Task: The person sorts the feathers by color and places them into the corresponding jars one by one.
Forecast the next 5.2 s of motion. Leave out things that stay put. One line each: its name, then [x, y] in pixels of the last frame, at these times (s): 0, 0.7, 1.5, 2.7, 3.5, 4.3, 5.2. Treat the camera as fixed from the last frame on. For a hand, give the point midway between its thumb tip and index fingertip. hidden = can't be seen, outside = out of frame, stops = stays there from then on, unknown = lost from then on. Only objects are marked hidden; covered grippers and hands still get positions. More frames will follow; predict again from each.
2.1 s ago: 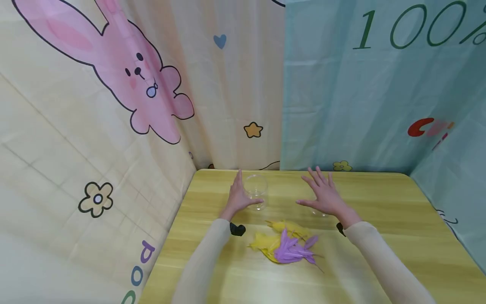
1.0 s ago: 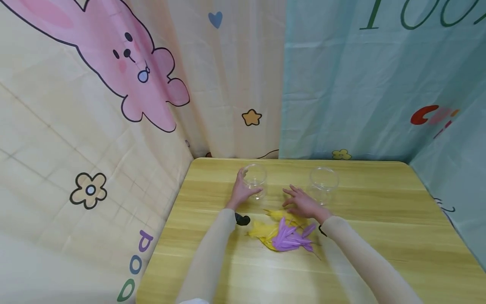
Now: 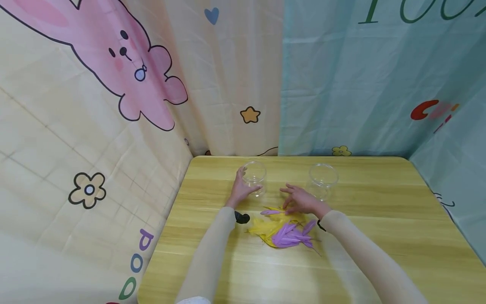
purple feather: [271, 213] [270, 212] [276, 204] [260, 167] [257, 175] [257, 182] [257, 182]
right hand: [285, 213] [286, 217] [286, 216] [272, 176] [259, 170] [287, 207] [295, 221]

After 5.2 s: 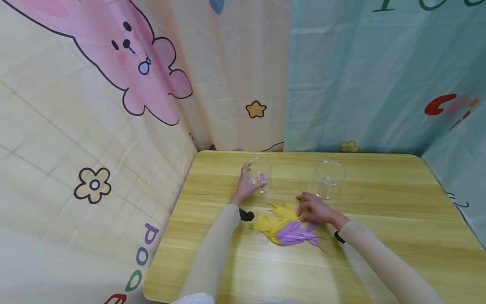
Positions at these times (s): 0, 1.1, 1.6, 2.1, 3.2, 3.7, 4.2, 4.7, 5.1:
purple feather: [289, 228] [283, 224] [271, 177] [265, 173] hidden hidden hidden hidden hidden
purple feather: hidden hidden hidden hidden [291, 227] [292, 227] [292, 220] [272, 180] [262, 170]
right hand: [300, 219] [298, 218] [290, 179] [274, 164] [307, 221] [309, 224] [308, 222] [290, 186] [277, 174]

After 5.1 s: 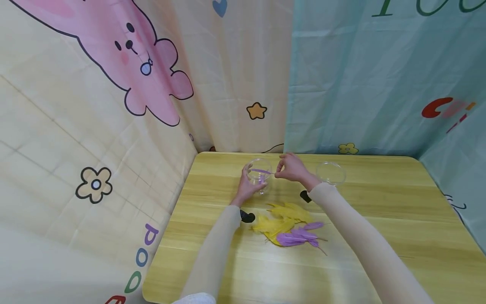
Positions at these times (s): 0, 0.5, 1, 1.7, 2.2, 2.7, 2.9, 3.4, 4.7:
purple feather: [313, 226] [313, 226] [313, 226] [315, 226] [313, 224] [285, 180] [270, 170] [261, 177] hidden
right hand: [277, 175] [284, 176] [322, 219] [327, 226] [326, 225] [298, 185] [283, 174] [265, 163] [318, 240]

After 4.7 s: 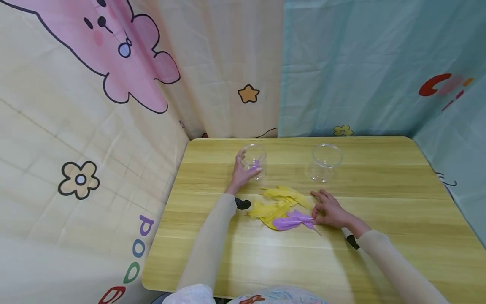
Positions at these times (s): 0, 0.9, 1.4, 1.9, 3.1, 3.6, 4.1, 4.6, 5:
purple feather: [300, 217] [278, 171] [258, 153] [256, 165] hidden hidden hidden hidden hidden
purple feather: hidden [285, 224] [285, 224] [285, 224] [285, 224] [286, 224] [279, 197] [258, 157] [254, 152]
right hand: [314, 223] [291, 174] [268, 154] [284, 173] [309, 223] [310, 223] [304, 199] [278, 161] [269, 154]

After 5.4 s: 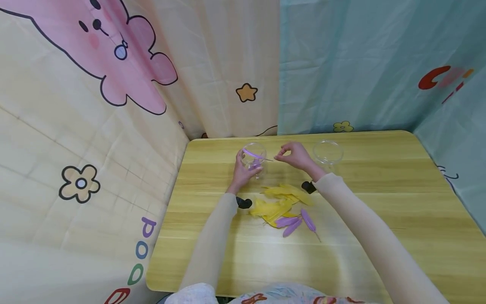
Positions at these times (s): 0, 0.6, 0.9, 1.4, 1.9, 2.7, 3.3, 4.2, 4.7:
purple feather: [308, 220] [308, 220] [308, 220] [308, 220] [308, 220] [307, 222] [309, 219] [276, 166] [258, 153]
right hand: [276, 158] [270, 160] [267, 163] [267, 155] [279, 175] [318, 230] [323, 225] [290, 175] [268, 155]

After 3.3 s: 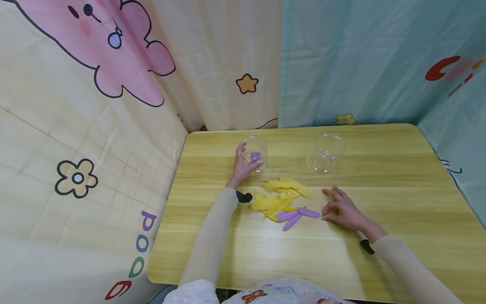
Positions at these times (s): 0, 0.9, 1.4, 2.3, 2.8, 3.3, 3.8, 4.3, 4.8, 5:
purple feather: [309, 213] [277, 160] [258, 146] [256, 156] hidden hidden hidden hidden hidden hidden
purple feather: hidden [286, 215] [286, 215] [286, 215] [286, 215] [287, 211] [280, 177] [263, 147] [257, 154] [254, 156]
right hand: [324, 219] [291, 169] [269, 148] [282, 175] [300, 209] [304, 210] [298, 181] [276, 154] [267, 146] [273, 152]

